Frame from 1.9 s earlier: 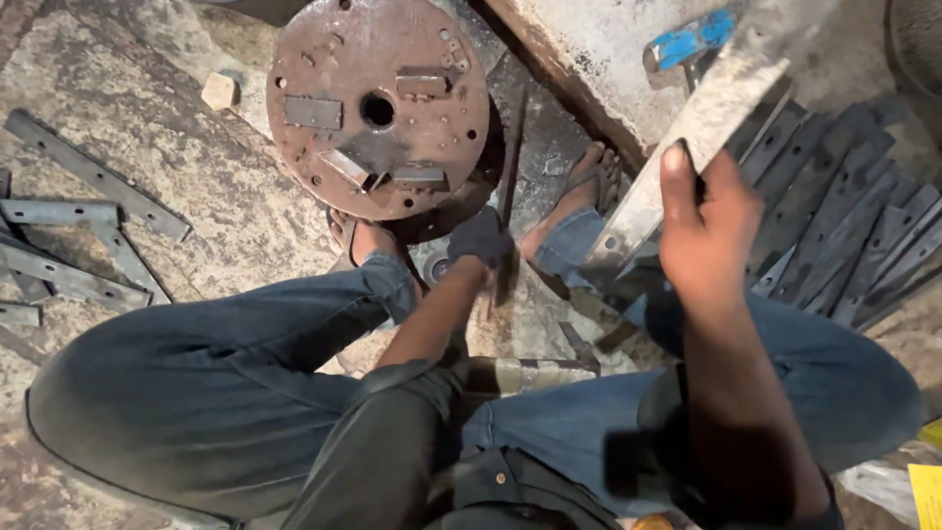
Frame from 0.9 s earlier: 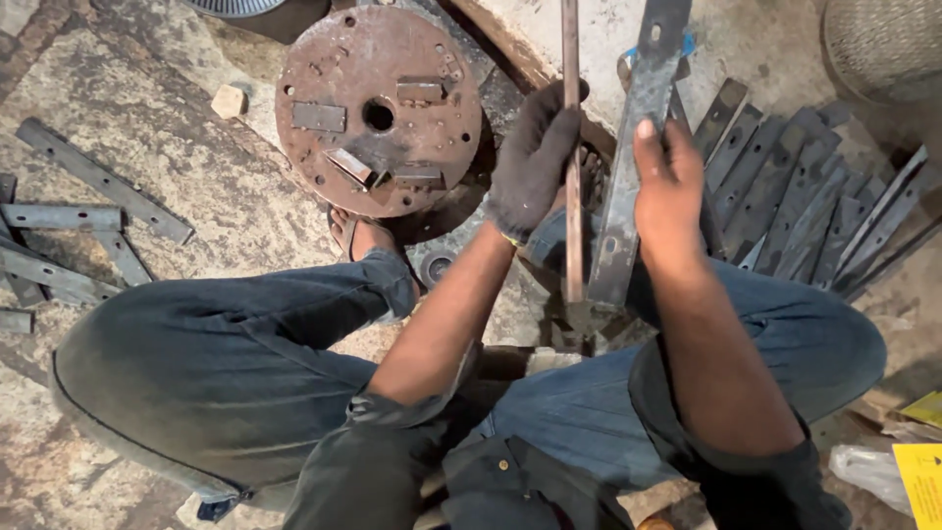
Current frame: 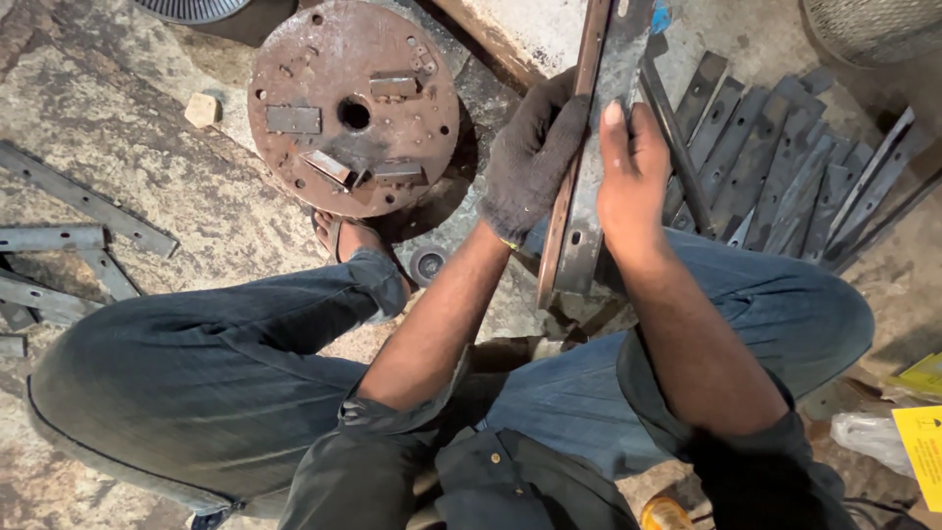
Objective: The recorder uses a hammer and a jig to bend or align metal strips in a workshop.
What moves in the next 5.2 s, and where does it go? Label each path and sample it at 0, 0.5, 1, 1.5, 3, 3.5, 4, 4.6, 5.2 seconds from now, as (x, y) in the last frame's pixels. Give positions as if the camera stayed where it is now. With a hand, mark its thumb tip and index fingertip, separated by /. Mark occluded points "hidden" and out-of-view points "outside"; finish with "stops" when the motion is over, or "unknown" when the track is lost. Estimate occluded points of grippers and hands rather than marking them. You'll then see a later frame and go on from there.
flat gray metal strip with holes: (606, 118) (608, 117) (607, 119) (606, 118) (606, 116) (603, 117) (621, 104) (601, 119) (598, 120)
long thin rusty bar: (574, 135) (590, 137) (593, 136) (599, 138) (600, 139) (601, 139) (585, 140) (597, 142) (595, 144)
left hand: (579, 107)/(575, 75) (579, 107)/(577, 78) (580, 109)/(578, 83) (576, 107)/(577, 82) (569, 101)/(574, 77) (568, 101)/(576, 81) (561, 96)/(574, 77) (569, 100)/(568, 77) (569, 105)/(567, 83)
right hand: (613, 110)/(607, 136) (614, 109)/(606, 132) (612, 110)/(607, 137) (610, 109)/(609, 140) (609, 104)/(609, 135) (607, 105)/(603, 136) (625, 97)/(606, 102) (602, 115)/(600, 114) (598, 116)/(598, 116)

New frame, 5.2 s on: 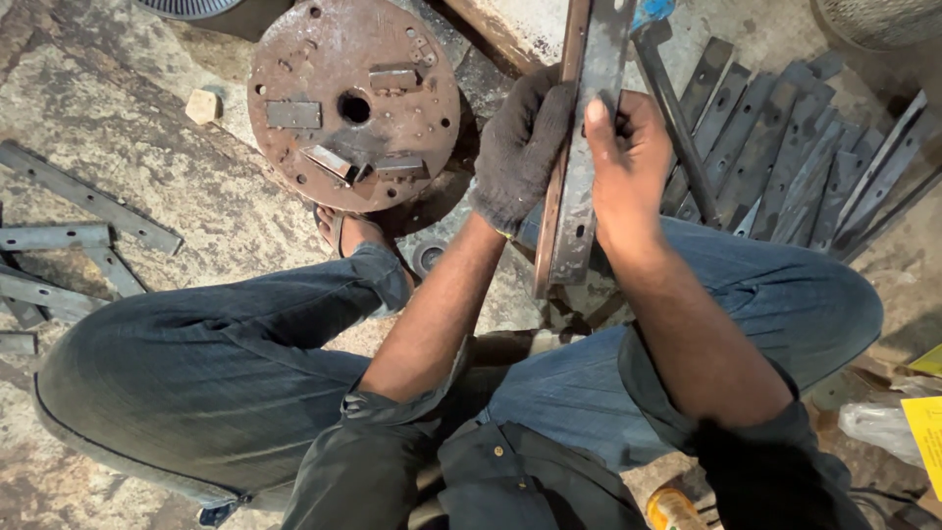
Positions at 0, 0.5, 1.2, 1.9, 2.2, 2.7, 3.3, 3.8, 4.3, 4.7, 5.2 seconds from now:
flat gray metal strip with holes: (593, 112) (596, 113) (545, 117) (420, 133) (389, 149) (384, 154) (387, 144) (382, 140) (398, 159) (395, 150) (386, 141)
long thin rusty bar: (562, 130) (566, 130) (481, 191) (377, 200) stops
hammer with blue head: (665, 100) (665, 100) (665, 100) (665, 100) (665, 100) (655, 79) (474, 58) (441, 85) (440, 109) (437, 45) (418, 68)
left hand: (564, 98)/(562, 75) (565, 100)/(566, 78) (491, 190)/(479, 191) (459, 205)/(447, 189) (414, 226)/(402, 217) (406, 215)/(410, 220) (407, 205)/(409, 214) (406, 208)/(407, 213) (414, 216)/(413, 223) (415, 215)/(414, 221) (409, 209)/(408, 212)
right hand: (594, 108)/(594, 108) (597, 109)/(598, 112) (539, 138)/(551, 132) (421, 158)/(434, 144) (453, 138)/(459, 113) (643, 103)/(664, 81) (465, 88)/(488, 81) (430, 116)/(456, 115) (419, 115)/(445, 103) (411, 82)/(433, 78) (406, 106)/(429, 94)

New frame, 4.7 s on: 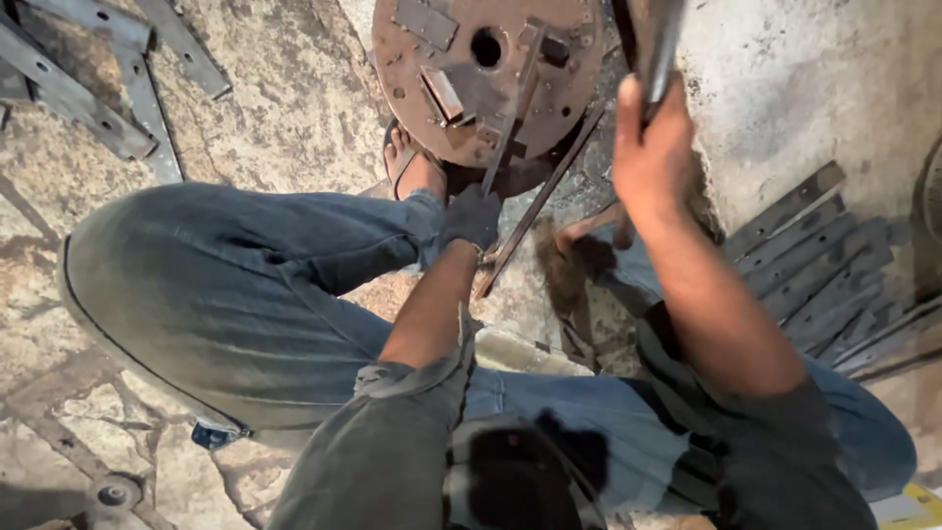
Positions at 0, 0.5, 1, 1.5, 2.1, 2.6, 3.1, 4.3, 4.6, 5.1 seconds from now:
flat gray metal strip with holes: (512, 116) (510, 103) (506, 104) (512, 119) (512, 123) (514, 118) (514, 119) (510, 114) (512, 116) (543, 107)
hammer with blue head: (659, 59) (626, 73) (608, 101) (583, 112) (587, 104) (666, 55) (609, 103) (588, 124) (712, 124) (769, 166)
left hand: (494, 195)/(485, 196) (493, 187)/(485, 186) (492, 184)/(484, 185) (493, 193)/(485, 194) (494, 195)/(486, 199) (496, 197)/(487, 200) (494, 194)/(486, 197) (495, 193)/(486, 198) (499, 193)/(488, 198) (539, 184)/(508, 186)
right hand: (622, 90)/(634, 93) (604, 115)/(625, 111) (596, 127)/(605, 144) (570, 123)/(594, 125) (584, 116)/(602, 127) (631, 84)/(626, 100) (588, 125)/(593, 148) (578, 135)/(595, 150) (691, 127)/(704, 141) (729, 176)/(757, 168)

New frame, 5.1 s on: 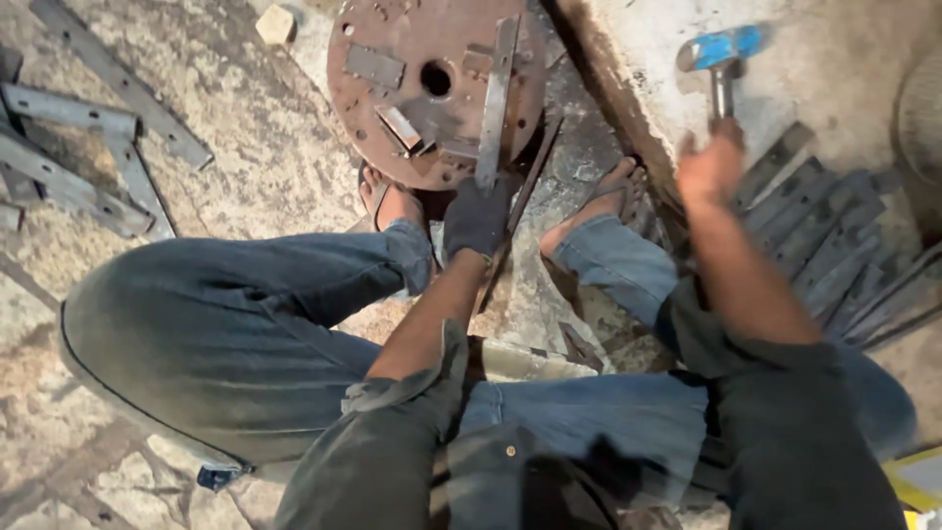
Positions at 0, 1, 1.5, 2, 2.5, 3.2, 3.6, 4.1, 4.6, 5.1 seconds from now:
flat gray metal strip with holes: (496, 109) (736, 190) (722, 177) (715, 214) (720, 197) (714, 200) (715, 201) (713, 195) (724, 191) (716, 184)
long thin rusty bar: (520, 212) (534, 219) (549, 229) (636, 195) (672, 203) (670, 209) (670, 209) (670, 206) (661, 193) (664, 192)
hammer with blue head: (723, 118) (738, 154) stops
left hand: (507, 179)/(481, 188) (532, 242)/(507, 228) (538, 256)/(525, 246) (653, 176)/(661, 144) (699, 174)/(704, 157) (703, 176)/(706, 159) (704, 175)/(705, 160) (704, 176)/(702, 159) (693, 158)/(695, 143) (696, 162)/(698, 144)
right hand: (691, 136)/(716, 122) (718, 211)/(709, 208) (689, 208)/(693, 200) (719, 201)/(720, 190) (718, 197)/(713, 190) (716, 196)/(708, 187) (717, 196)/(709, 186) (710, 193)/(706, 178) (723, 197)/(731, 168) (729, 192)/(707, 188)

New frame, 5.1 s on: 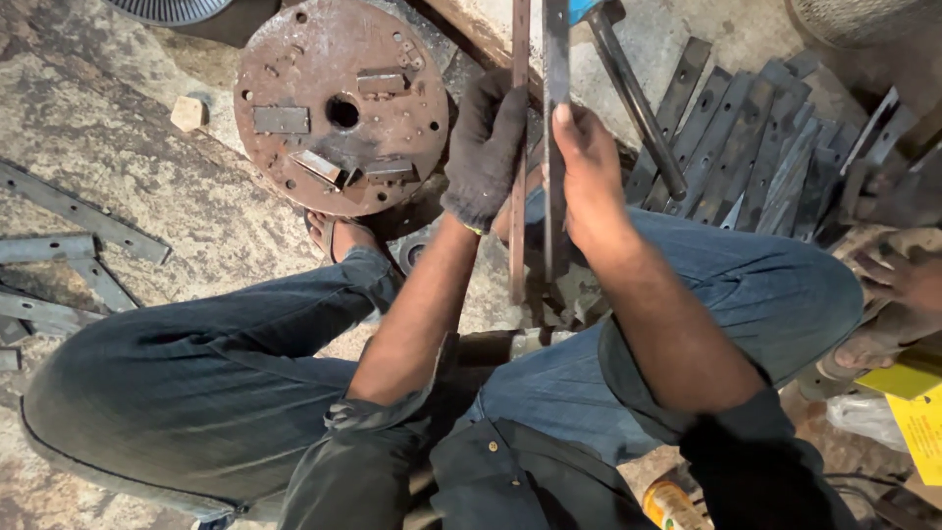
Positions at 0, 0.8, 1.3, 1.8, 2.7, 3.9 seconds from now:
flat gray metal strip with holes: (556, 112) (555, 126) (554, 128) (553, 130) (552, 121) (581, 117)
long thin rusty bar: (520, 135) (531, 142) (531, 147) (531, 151) (558, 116) (513, 230)
left hand: (519, 99)/(520, 85) (532, 105)/(531, 92) (530, 106)/(529, 92) (527, 108)/(527, 96) (523, 111)/(527, 102) (513, 168)/(524, 168)
right hand: (564, 113)/(556, 119) (555, 120)/(552, 124) (553, 123)/(551, 123) (552, 125)/(549, 123) (554, 125)/(558, 117) (575, 129)/(587, 128)

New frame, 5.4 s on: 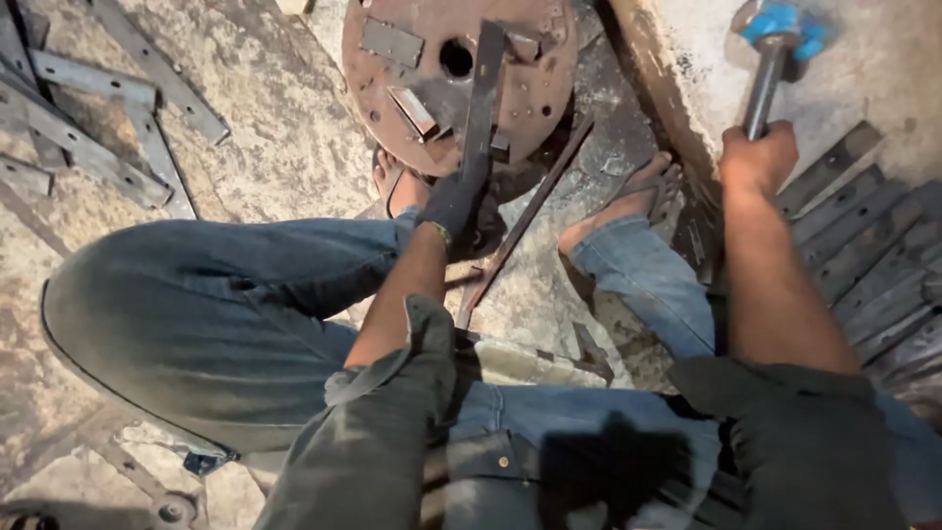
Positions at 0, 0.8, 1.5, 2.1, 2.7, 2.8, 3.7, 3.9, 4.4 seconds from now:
flat gray metal strip with holes: (481, 115) (491, 72) (472, 93) (518, 107) (518, 102) (518, 102) (520, 98) stops
hammer with blue head: (761, 106) (713, 152) (713, 155) (711, 160) (705, 157) (705, 157) (666, 103) (569, 103) (713, 85)
left hand: (485, 153)/(493, 185) (488, 133)/(472, 147) (475, 146)/(469, 139) (506, 145)/(487, 160) (509, 144)/(492, 161) (509, 145)/(492, 161) (506, 155)/(492, 167) stops
right hand: (733, 120)/(757, 122) (703, 138)/(692, 157) (702, 137)/(691, 153) (699, 143)/(689, 159) (693, 141)/(682, 157) (693, 142)/(682, 157) (611, 142)/(634, 142) (566, 142)/(594, 140) (620, 130)/(648, 112)

